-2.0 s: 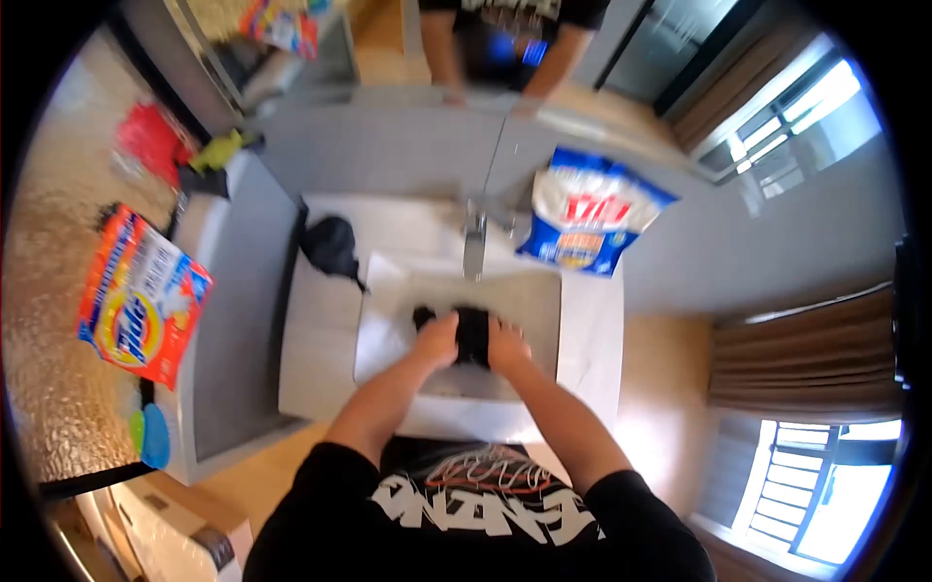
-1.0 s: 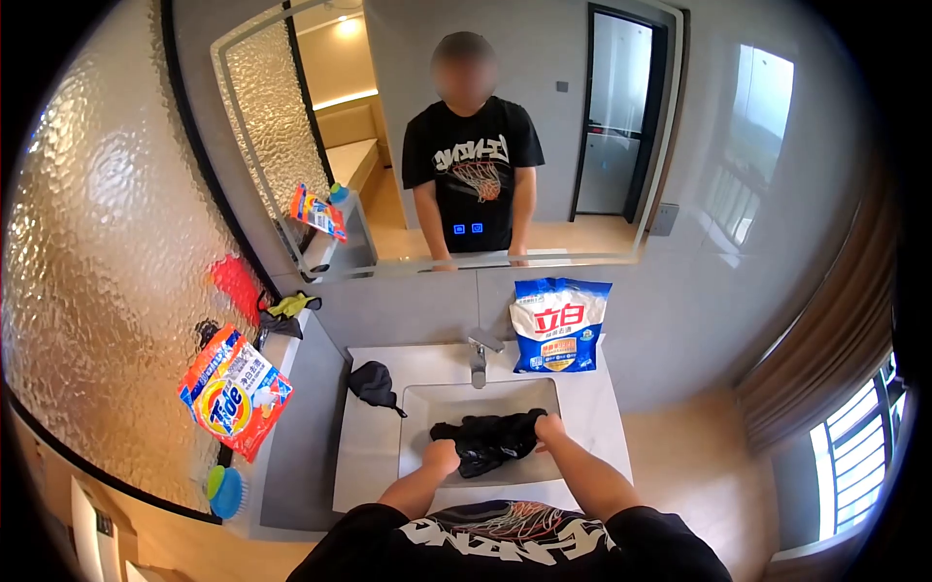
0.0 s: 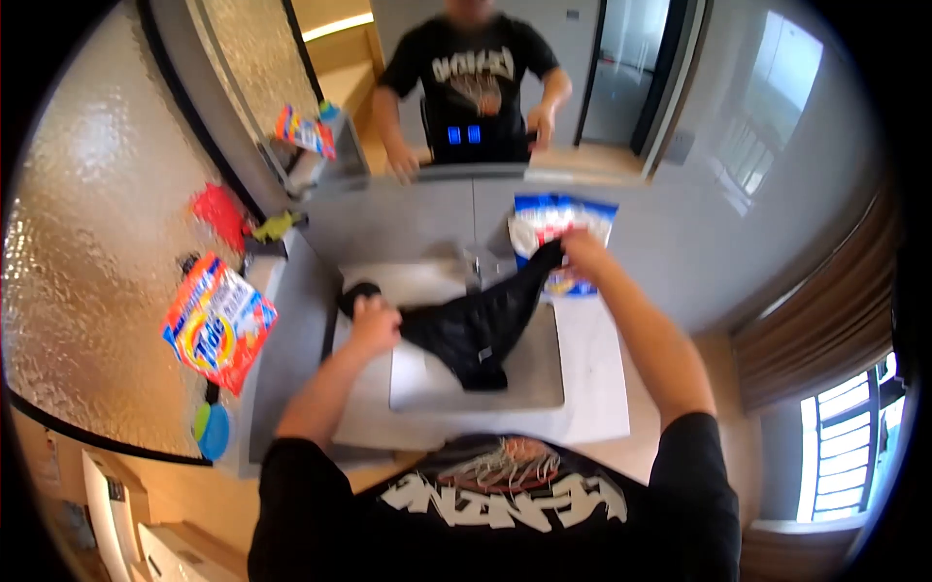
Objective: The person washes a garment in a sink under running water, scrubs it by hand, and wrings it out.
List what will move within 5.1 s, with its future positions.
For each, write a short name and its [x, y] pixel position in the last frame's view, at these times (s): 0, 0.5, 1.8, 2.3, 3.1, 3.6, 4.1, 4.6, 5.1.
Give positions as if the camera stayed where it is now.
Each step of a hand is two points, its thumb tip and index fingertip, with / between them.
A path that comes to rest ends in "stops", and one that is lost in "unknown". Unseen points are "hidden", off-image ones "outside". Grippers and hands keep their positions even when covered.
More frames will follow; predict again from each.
wet black shorts: [475, 329] [474, 325] [483, 317] [479, 268] [482, 245] [484, 290] [464, 272] [477, 287] [485, 289]
left hand: [394, 333]/[396, 326] [412, 343]/[398, 322] [386, 279]/[393, 261] [343, 211]/[353, 197] [318, 184]/[326, 177] [358, 288]/[327, 263] [330, 242]/[305, 229] [339, 261]/[374, 250] [375, 286]/[359, 272]
right hand: [557, 271]/[559, 253] [541, 221]/[534, 213] [580, 279]/[572, 269] [631, 183]/[614, 172] [655, 149]/[652, 132] [638, 230]/[654, 221] [654, 206]/[681, 217] [634, 208]/[668, 208] [615, 204]/[651, 199]

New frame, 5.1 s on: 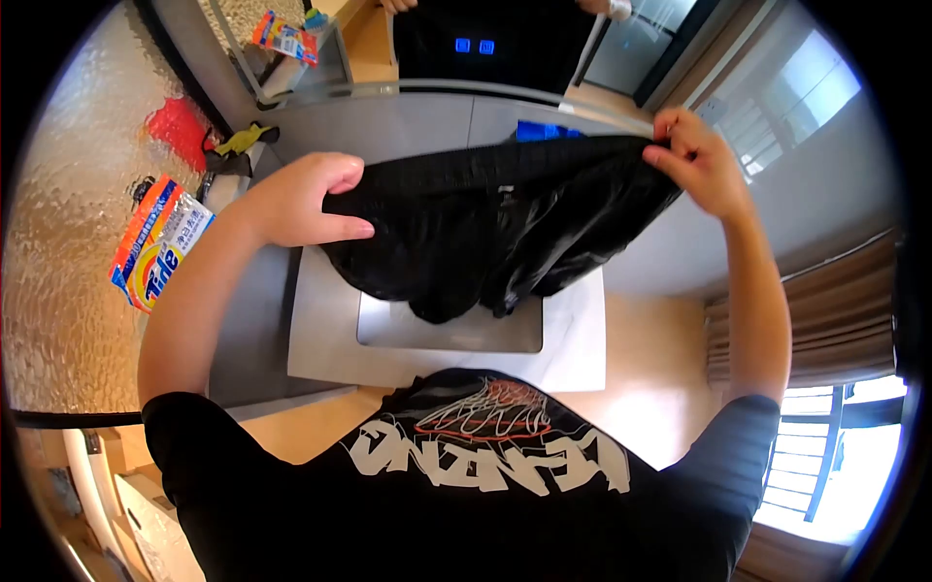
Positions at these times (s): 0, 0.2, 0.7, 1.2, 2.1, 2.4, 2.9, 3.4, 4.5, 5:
wet black shorts: [488, 226] [488, 210] [466, 193] [486, 182] [451, 188] [440, 203] [431, 221] [444, 231] [435, 244] [433, 256]
left hand: [350, 211]/[330, 193] [345, 186]/[308, 169] [279, 33]/[292, 6] [503, 11]/[510, 18] [391, 105]/[430, 73] [382, 113]/[413, 88] [377, 132]/[409, 115] [364, 141]/[397, 126] [369, 163]/[401, 152] [366, 191]/[396, 187]
right hand: [650, 155]/[692, 161] [668, 133]/[699, 144] [711, 28]/[736, 56] outside/[507, 10] [525, 195]/[517, 142] [493, 225]/[485, 143] [470, 252]/[457, 178] [542, 217]/[523, 202] [517, 292]/[509, 288] [501, 284]/[485, 270]

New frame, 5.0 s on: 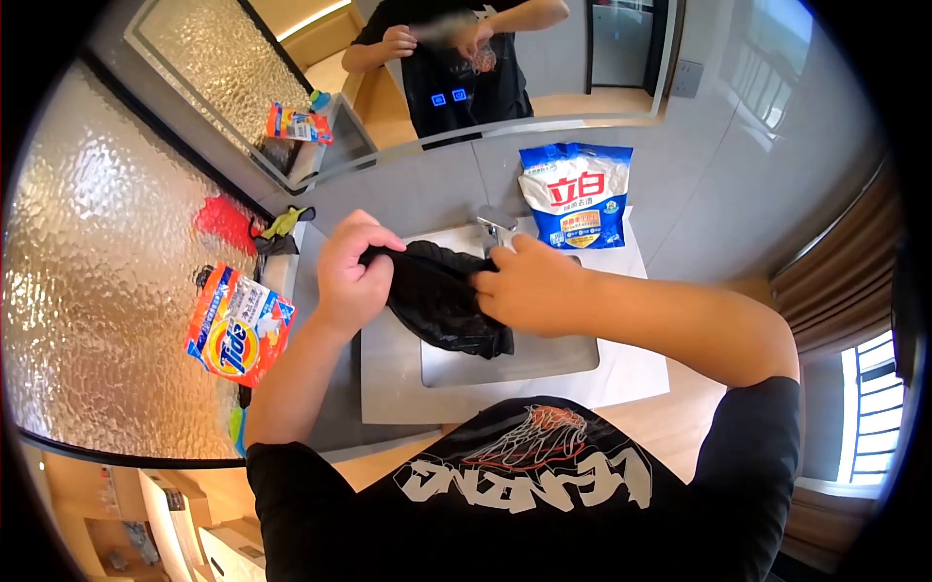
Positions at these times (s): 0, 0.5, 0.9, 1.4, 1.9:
wet black shorts: [444, 297] [448, 295] [449, 292] [470, 246] [470, 258]
left hand: [375, 255]/[394, 247] [384, 252]/[402, 243] [371, 243]/[378, 229] [416, 199]/[410, 182] [389, 220]/[402, 203]
right hand: [516, 309]/[499, 300] [525, 294]/[499, 271] [517, 264]/[534, 243] [496, 169]/[496, 147] [521, 169]/[514, 157]

